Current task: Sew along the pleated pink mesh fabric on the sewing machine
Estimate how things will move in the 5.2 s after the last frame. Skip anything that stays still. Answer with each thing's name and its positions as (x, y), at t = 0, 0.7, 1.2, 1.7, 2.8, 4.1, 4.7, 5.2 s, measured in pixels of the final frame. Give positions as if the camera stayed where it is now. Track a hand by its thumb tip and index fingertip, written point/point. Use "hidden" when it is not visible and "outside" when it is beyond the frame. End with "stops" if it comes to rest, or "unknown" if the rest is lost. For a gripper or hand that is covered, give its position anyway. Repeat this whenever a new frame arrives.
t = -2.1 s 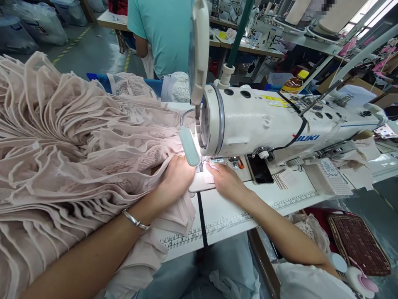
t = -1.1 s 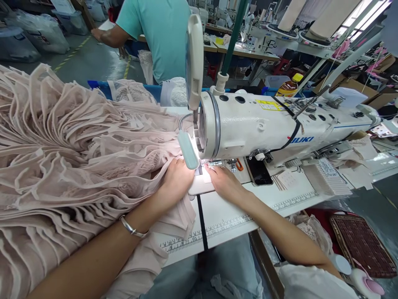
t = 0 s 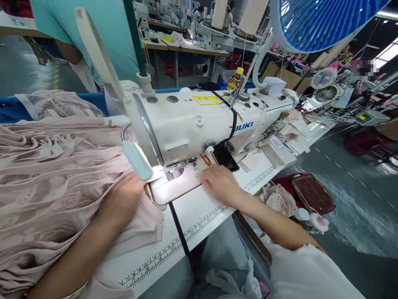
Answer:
pink mesh garment piece: (141, 204) (131, 196) (140, 209) (132, 208) (129, 208) (133, 199) (134, 197) (129, 193)
small pink fabric tab: hidden (247, 164) (191, 184) (182, 183) (180, 184) (179, 179) (178, 178) (174, 177)
left hand: (142, 185)/(155, 176) (153, 199)/(171, 186) (171, 207)/(182, 194) (166, 199)/(175, 186) (170, 197)/(178, 185) (172, 192)/(179, 179) (170, 190)/(177, 178) (161, 188)/(169, 186)
right hand: (204, 177)/(203, 176) (252, 162)/(248, 162) (192, 178)/(191, 175) (191, 179)/(191, 179) (179, 178)/(179, 182) (188, 175)/(170, 175) (187, 176)/(173, 175) (190, 174)/(177, 175)

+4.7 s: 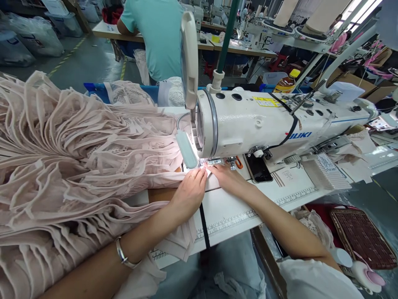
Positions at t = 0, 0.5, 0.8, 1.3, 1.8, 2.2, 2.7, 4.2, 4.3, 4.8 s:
pink mesh garment piece: (169, 179) (167, 175) (164, 174) (166, 174) (166, 179) (167, 178) (166, 176) (164, 181) (165, 173) (167, 159)
left hand: (200, 182)/(207, 172) (193, 178)/(199, 178) (190, 175)/(195, 175) (193, 178)/(203, 175) (198, 180)/(199, 182) (194, 181)/(201, 180) (188, 181)/(201, 177) (197, 176)/(195, 178) (198, 173)/(196, 171) (198, 171)/(200, 166)
right hand: (216, 173)/(203, 169) (219, 172)/(206, 170) (218, 176)/(204, 175) (220, 172)/(207, 170) (217, 175)/(205, 177) (217, 179)/(206, 184) (216, 178)/(204, 180) (216, 171)/(207, 168) stops

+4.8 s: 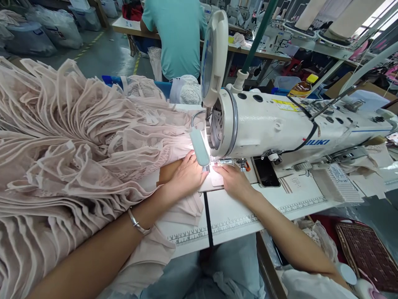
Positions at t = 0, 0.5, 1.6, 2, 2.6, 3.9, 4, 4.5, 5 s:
pink mesh garment piece: (176, 154) (177, 154) (176, 154) (168, 144) hidden hidden hidden hidden hidden
pink mesh garment piece: hidden hidden hidden hidden (172, 179) (164, 171) (161, 171) (180, 174) (175, 176)
small pink fabric tab: hidden hidden hidden hidden hidden (232, 179) (223, 174) stops
left hand: (206, 169)/(208, 165) (205, 170)/(206, 162) (205, 169)/(206, 161) (188, 152)/(192, 146) (175, 196)/(180, 203) (178, 187)/(190, 181) (170, 189)/(182, 178) (200, 184)/(205, 179) (194, 182)/(201, 174)
right hand: (226, 176)/(212, 168) (223, 175)/(211, 166) (220, 173)/(211, 167) (225, 171)/(217, 171) (225, 181)/(223, 177) (243, 184)/(233, 177) (235, 182)/(227, 173) (219, 180)/(223, 183) (241, 171)/(238, 171)

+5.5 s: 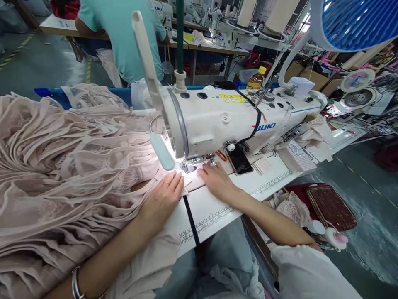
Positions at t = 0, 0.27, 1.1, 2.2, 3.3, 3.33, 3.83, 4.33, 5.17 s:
pink mesh garment piece: (149, 187) (148, 192) (148, 193) (153, 194) (154, 190) (154, 190) (154, 189) (146, 189) (143, 184)
small pink fabric tab: (193, 179) (190, 181) (191, 178) (196, 179) (194, 179) (194, 179) (194, 178) (189, 172) (190, 174)
left hand: (171, 189)/(183, 178) (176, 190)/(184, 180) (176, 192)/(188, 179) (186, 186)/(192, 177) (186, 184)/(191, 175) (186, 184)/(191, 175) (184, 183)/(191, 173) (176, 180)/(182, 181) (175, 181)/(186, 177)
right hand: (203, 172)/(199, 174) (192, 174)/(192, 177) (191, 170)/(192, 176) (199, 173)/(187, 171) (200, 170)/(187, 172) (200, 170)/(187, 172) (197, 171)/(187, 172) (202, 171)/(190, 171) (203, 171)/(190, 171)

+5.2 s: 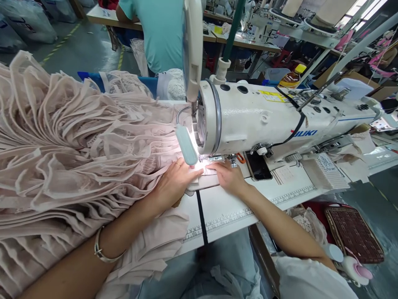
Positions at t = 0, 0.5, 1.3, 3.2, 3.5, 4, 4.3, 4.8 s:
pink mesh garment piece: (160, 173) (163, 174) (162, 174) (160, 164) (161, 164) (158, 164) stops
left hand: (190, 175)/(201, 173) (196, 178)/(200, 181) (190, 176)/(198, 177) unknown
right hand: (219, 170)/(205, 167) (217, 172)/(205, 176) (216, 175)/(203, 176) (219, 171)/(207, 169) (220, 172)/(204, 164) stops

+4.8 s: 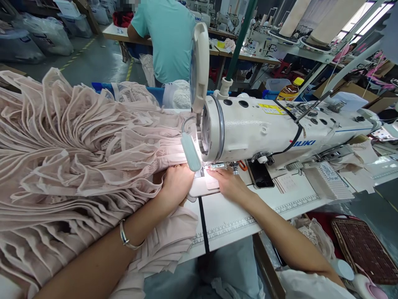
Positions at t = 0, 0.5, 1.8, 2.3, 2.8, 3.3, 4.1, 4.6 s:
small pink fabric tab: hidden hidden hidden hidden (284, 184) (222, 189) (210, 183) (209, 181)
left hand: (187, 173)/(191, 170) (187, 173)/(190, 172) (184, 172)/(186, 173) (201, 190)/(199, 197) (185, 188)/(202, 184) (197, 197)/(208, 192) (192, 190)/(203, 181) (192, 188)/(205, 179)
right hand: (222, 179)/(206, 170) (220, 178)/(205, 169) (217, 176)/(208, 176) (221, 181)/(211, 173) (286, 182)/(285, 182) (229, 179)/(223, 182) (221, 179)/(218, 179) (211, 175)/(211, 180)

